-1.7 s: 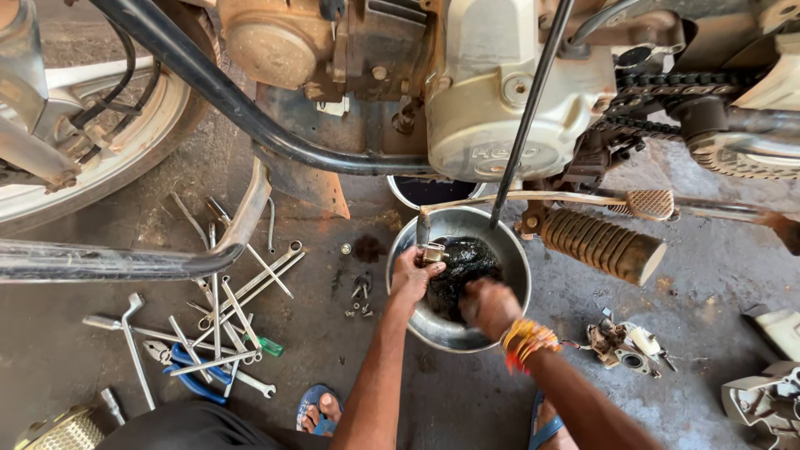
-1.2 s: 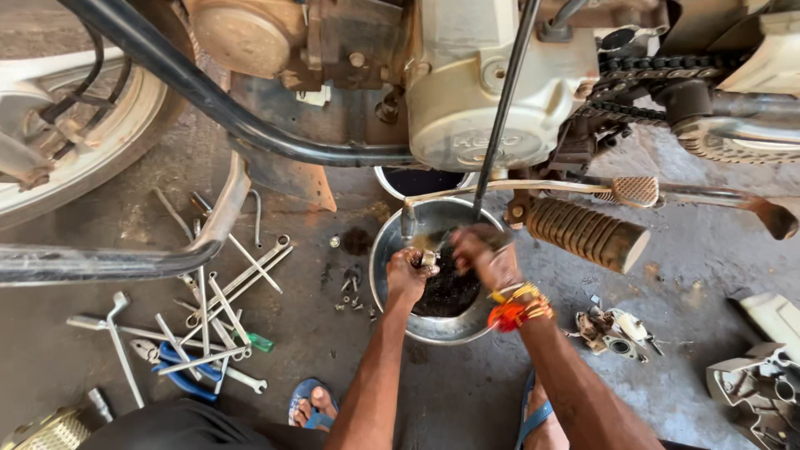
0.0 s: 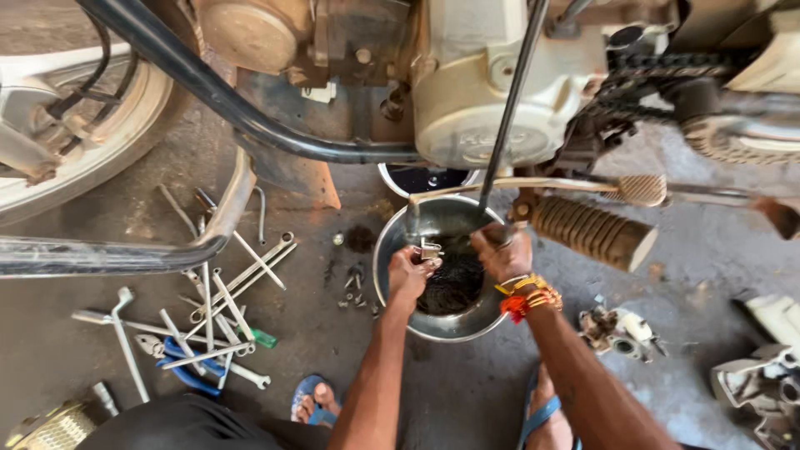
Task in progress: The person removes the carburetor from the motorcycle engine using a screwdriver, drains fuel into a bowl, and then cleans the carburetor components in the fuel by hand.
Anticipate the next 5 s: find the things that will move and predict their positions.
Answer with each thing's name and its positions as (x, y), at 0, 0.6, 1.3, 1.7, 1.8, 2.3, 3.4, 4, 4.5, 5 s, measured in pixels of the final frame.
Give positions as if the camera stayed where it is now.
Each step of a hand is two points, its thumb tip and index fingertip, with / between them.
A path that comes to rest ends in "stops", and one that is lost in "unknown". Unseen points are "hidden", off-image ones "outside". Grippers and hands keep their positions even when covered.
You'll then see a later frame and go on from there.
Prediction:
metal carburetor float bowl: (430, 252) (426, 253) (422, 244) (427, 245) (423, 242) (425, 233) (425, 243) (417, 248) (426, 250) (425, 244)
small cleaning brush: (490, 234) (488, 239) (471, 239) (473, 263) (469, 240) (484, 250) (460, 287) (462, 239) (466, 280) (487, 223)
left hand: (434, 257)/(429, 251) (410, 243)/(422, 245) (406, 235)/(418, 235) (412, 235)/(421, 235) (412, 236)/(420, 235) (410, 232)/(418, 227) (408, 235)/(418, 230) (406, 238)/(419, 238) (411, 233)/(422, 234) (416, 234)/(425, 238)
right hand: (465, 229)/(466, 233) (468, 249)/(465, 246) (471, 232)/(468, 236) (461, 257)/(466, 252) (465, 242)/(464, 247) (475, 244)/(474, 246) (456, 278)/(462, 268) (463, 230)/(461, 234) (461, 268)/(464, 259) (470, 230)/(469, 233)

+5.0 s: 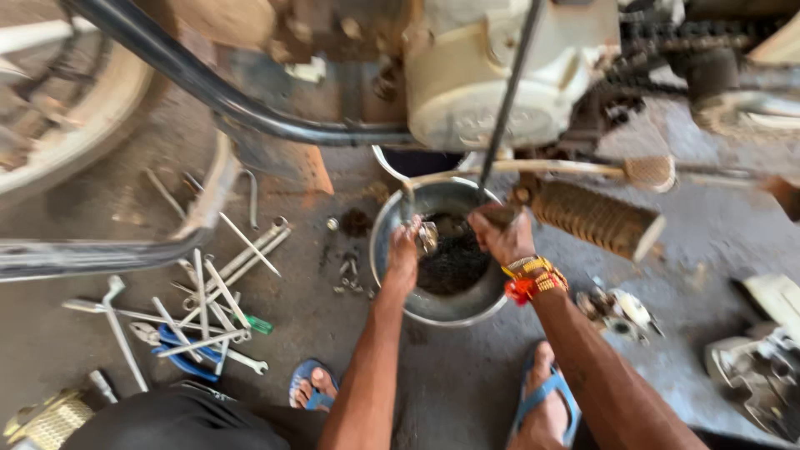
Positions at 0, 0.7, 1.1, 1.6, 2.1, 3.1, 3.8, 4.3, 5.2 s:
small cleaning brush: (490, 215) (473, 261) (468, 226) (484, 221) (478, 250) (473, 274) (478, 230) (477, 266) (482, 227)
left hand: (417, 225)/(426, 229) (421, 221)/(414, 224) (411, 227)/(419, 221) (410, 216)/(422, 217) (404, 212)/(422, 211) (442, 229)/(427, 221) (448, 251)/(428, 237) (422, 227)/(429, 226) (417, 224)/(434, 232)
right hand: (473, 222)/(472, 225) (462, 258)/(467, 249) (479, 215)/(475, 218) (487, 220)/(486, 228) (471, 241)/(473, 250) (474, 257)/(476, 248) (478, 226)/(476, 228) (468, 257)/(474, 251) (484, 219)/(482, 224)

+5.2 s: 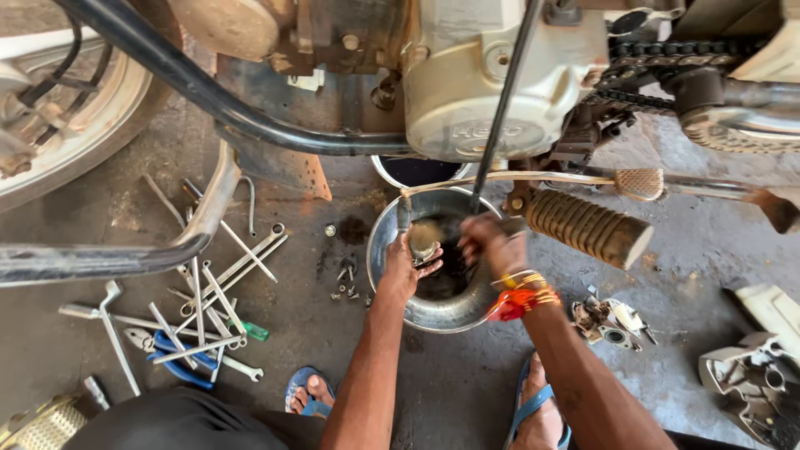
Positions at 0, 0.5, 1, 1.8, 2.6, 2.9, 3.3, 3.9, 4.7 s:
metal carburetor float bowl: (424, 241) (419, 231) (415, 242) (422, 238) (421, 247) (442, 225) (426, 248) (422, 244) (428, 233)
small cleaning brush: (472, 230) (441, 242) (455, 240) (439, 267) (438, 266) (483, 241) (451, 241) (442, 236) (452, 251)
left hand: (408, 227)/(425, 235) (402, 219)/(413, 234) (397, 221)/(407, 220) (414, 216)/(418, 229) (411, 236)/(423, 245) (418, 214)/(428, 213) (411, 227)/(423, 230) (403, 224)/(421, 231) (418, 214)/(432, 224)
right hand: (474, 222)/(472, 227) (416, 243)/(431, 230) (458, 232)/(454, 230) (434, 269)/(431, 245) (427, 272)/(423, 256) (469, 250)/(470, 245) (438, 238)/(436, 227) (419, 239)/(420, 229) (451, 272)/(445, 255)

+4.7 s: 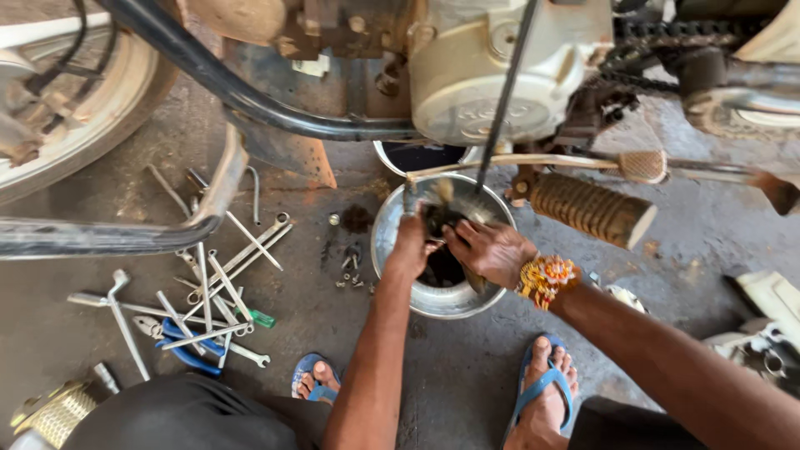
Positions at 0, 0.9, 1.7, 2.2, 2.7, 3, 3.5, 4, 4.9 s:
metal carburetor float bowl: (435, 221) (436, 219) (458, 219) (458, 226) (455, 216) (452, 217) (476, 230) (466, 214) (463, 194)
small cleaning brush: (460, 238) (479, 227) (476, 247) stops
black fuel hose: (504, 95) (504, 95) (504, 95) (504, 95) (504, 95) (504, 95) (504, 95) outside (616, 5)
left hand: (426, 202)/(440, 213) (431, 213)/(435, 212) (459, 175)/(471, 192) (472, 190)/(471, 165) (461, 164)/(480, 178) (456, 156)/(474, 183) (481, 171)/(498, 194) (449, 165)/(474, 176) (488, 228)/(461, 163)
right hand: (459, 258)/(454, 241) (467, 215)/(467, 230) (564, 218)/(557, 236) (697, 11)/outside unknown

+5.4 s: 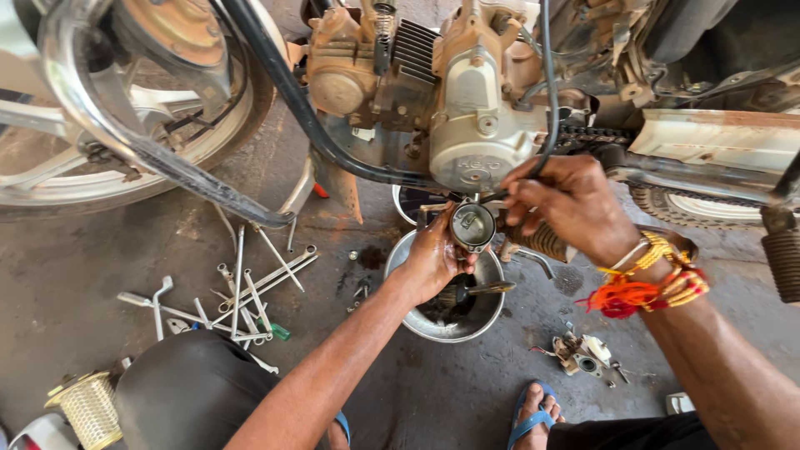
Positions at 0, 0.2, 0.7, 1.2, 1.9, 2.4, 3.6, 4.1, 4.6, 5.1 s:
metal carburetor float bowl: (472, 226) (470, 225) (481, 227) (475, 221) (480, 221) (478, 219) (481, 192) (484, 196) (470, 220) (485, 267)
black fuel hose: (552, 106) (556, 107) (552, 107) (526, 101) (526, 102) (534, 101) (489, 110) stops
left hand: (448, 204)/(477, 224) (448, 202)/(481, 226) (459, 202)/(481, 210) (491, 252)/(472, 204) (497, 254)/(479, 204) (495, 243)/(474, 209) (451, 177)/(476, 198) (453, 182)/(477, 188) (443, 205)/(466, 213) (492, 281)/(476, 250)
right hand: (521, 188)/(507, 188) (528, 195)/(514, 197) (518, 191)/(508, 192) (504, 204)/(499, 200) (505, 198)/(504, 193) (508, 193)/(509, 189) outside outside (549, 212)/(532, 211) (482, 267)/(460, 254)

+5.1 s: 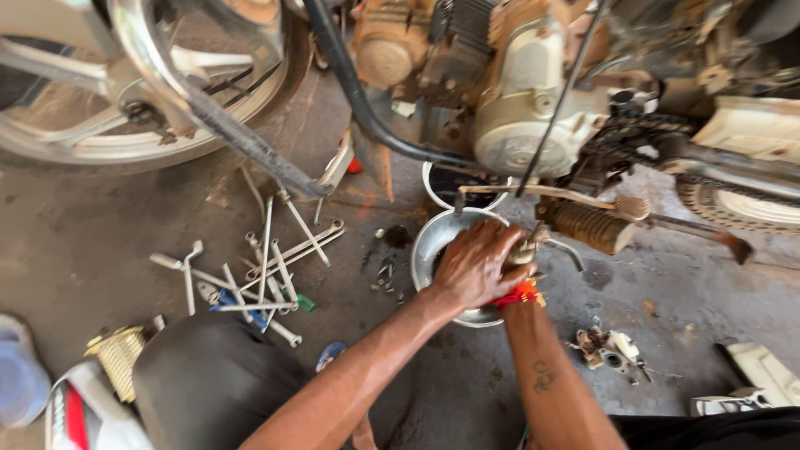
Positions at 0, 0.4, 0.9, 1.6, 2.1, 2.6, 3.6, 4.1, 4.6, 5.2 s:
metal carburetor float bowl: (521, 251) (498, 232) (468, 170) (35, 277) (217, 432) (244, 382) (237, 355) hidden hidden hidden
red checkered rag: hidden hidden hidden hidden outside outside outside outside (505, 269) (419, 239)
left hand: (530, 267)/(515, 233) (517, 243)/(495, 214) (487, 180)/(461, 160) outside/(35, 255) (187, 430)/(215, 428) (233, 384)/(241, 382) outside/(290, 432) (137, 375)/(88, 295) (504, 232)/(473, 189) (405, 184)/(454, 179)
right hand: (515, 251)/(493, 237) (504, 231)/(497, 231) (507, 239)/(505, 233) (511, 272)/(509, 272) (432, 246)/(427, 250) (378, 247)/(379, 249) (492, 291)/(487, 292) (416, 276)/(395, 248) (541, 216)/(474, 189) (533, 221)/(463, 205)

